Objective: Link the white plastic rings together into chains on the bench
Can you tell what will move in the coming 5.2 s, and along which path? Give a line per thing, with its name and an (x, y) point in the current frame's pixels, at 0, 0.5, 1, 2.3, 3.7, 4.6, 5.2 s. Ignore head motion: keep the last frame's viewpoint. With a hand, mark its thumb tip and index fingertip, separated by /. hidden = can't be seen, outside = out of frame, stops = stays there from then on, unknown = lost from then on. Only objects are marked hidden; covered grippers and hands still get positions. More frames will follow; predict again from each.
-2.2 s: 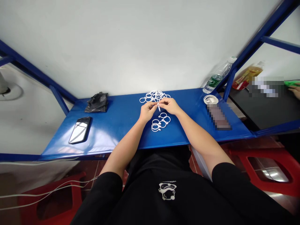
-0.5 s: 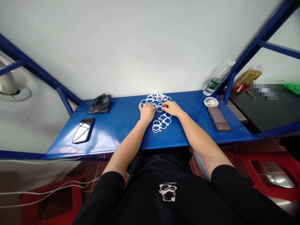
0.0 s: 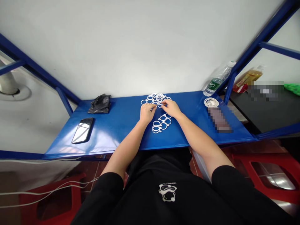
white plastic ring: hidden hidden hidden (160, 105) (158, 108) (158, 111) (157, 110)
right hand: (161, 106)/(161, 104) (158, 106)/(156, 106) (158, 106)/(158, 107) (161, 104)/(161, 103) (159, 107)/(159, 107) (159, 109)/(160, 110) (161, 107)/(161, 108)

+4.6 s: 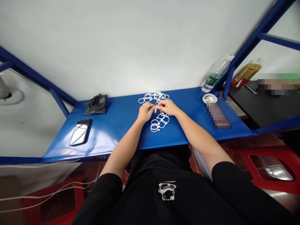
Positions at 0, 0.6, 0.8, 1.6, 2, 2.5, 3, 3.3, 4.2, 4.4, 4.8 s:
white plastic ring: hidden hidden (159, 103) (159, 103) (153, 104) (155, 105) (157, 105) stops
left hand: (156, 106)/(156, 108) (154, 105)/(154, 106) (159, 111)/(159, 112) (159, 110)/(159, 109) (147, 99)/(149, 99) (158, 107)/(157, 107) (159, 107)/(157, 109) (159, 108)/(157, 110) (156, 105)/(155, 105) stops
right hand: (157, 107)/(158, 109) (159, 106)/(159, 106) (165, 102)/(164, 101) (164, 101)/(162, 100) (157, 105)/(155, 105) (159, 103)/(156, 101) (158, 104)/(156, 102) (157, 104)/(156, 103) stops

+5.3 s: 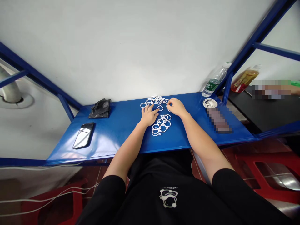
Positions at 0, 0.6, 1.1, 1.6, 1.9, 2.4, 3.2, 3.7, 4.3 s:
white plastic ring: hidden hidden hidden hidden hidden hidden (166, 103) (157, 108) (157, 111)
right hand: (168, 106)/(168, 107) (162, 106)/(163, 109) (159, 108)/(159, 107) (157, 109)/(157, 109) (158, 110)/(158, 111) (162, 105)/(159, 104) (168, 105)/(165, 105) (158, 110)/(156, 106) (157, 110)/(156, 109)

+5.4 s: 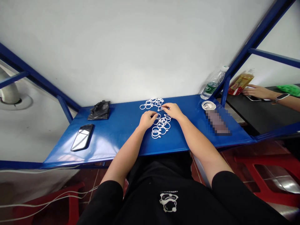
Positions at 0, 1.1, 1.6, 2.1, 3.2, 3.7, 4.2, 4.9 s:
white plastic ring: (160, 108) (164, 109) (158, 111) (157, 114) hidden hidden hidden hidden
white plastic ring: hidden hidden hidden hidden (165, 106) (158, 114) (159, 115) hidden
left hand: (157, 114)/(157, 114) (157, 113)/(157, 109) (156, 111)/(157, 110) (157, 112)/(157, 112) (159, 117)/(160, 118) (156, 112)/(157, 112) (157, 112)/(157, 114) (146, 111)/(145, 112)
right hand: (163, 108)/(160, 108) (164, 104)/(166, 105) (158, 110)/(158, 109) (158, 111)/(157, 112) (165, 108)/(161, 105) (157, 111)/(156, 111) (156, 112)/(158, 112) (159, 115)/(158, 115)

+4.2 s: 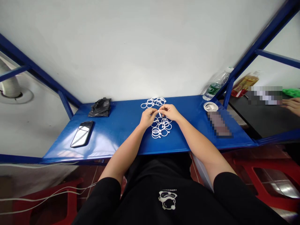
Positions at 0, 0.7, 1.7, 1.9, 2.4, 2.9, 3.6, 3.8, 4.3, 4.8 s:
white plastic ring: (144, 106) (144, 108) (160, 108) (160, 109) (158, 114) (158, 112) hidden hidden hidden hidden
left hand: (158, 111)/(158, 113) (147, 110)/(146, 111) (160, 112)/(161, 114) (162, 114)/(162, 112) (159, 111)/(157, 112) (156, 109)/(155, 110) (156, 110)/(154, 109) (158, 112)/(158, 112) stops
right hand: (157, 111)/(159, 112) (160, 114)/(159, 115) (161, 106)/(162, 109) (160, 107)/(161, 108) (158, 111)/(158, 111) (159, 109)/(159, 110) (160, 111)/(158, 109) (161, 109)/(156, 105) (158, 110)/(157, 111) (158, 109)/(158, 111)

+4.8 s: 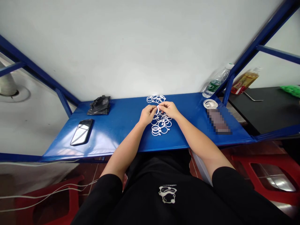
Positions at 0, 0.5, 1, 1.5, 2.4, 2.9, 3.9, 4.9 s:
white plastic ring: hidden hidden hidden hidden (158, 101) (159, 105) (159, 108) (160, 110)
left hand: (157, 108)/(157, 109) (157, 108)/(157, 109) (157, 108)/(157, 109) (154, 107)/(156, 103) (157, 105)/(158, 104) (158, 109)/(159, 100) (160, 106)/(159, 104) (159, 107)/(158, 109)
right hand: (157, 107)/(158, 108) (158, 107)/(157, 108) (158, 107)/(158, 108) (164, 107)/(164, 108) (162, 104)/(161, 103) (162, 104)/(161, 103) (161, 106)/(158, 107) (158, 106)/(160, 108)

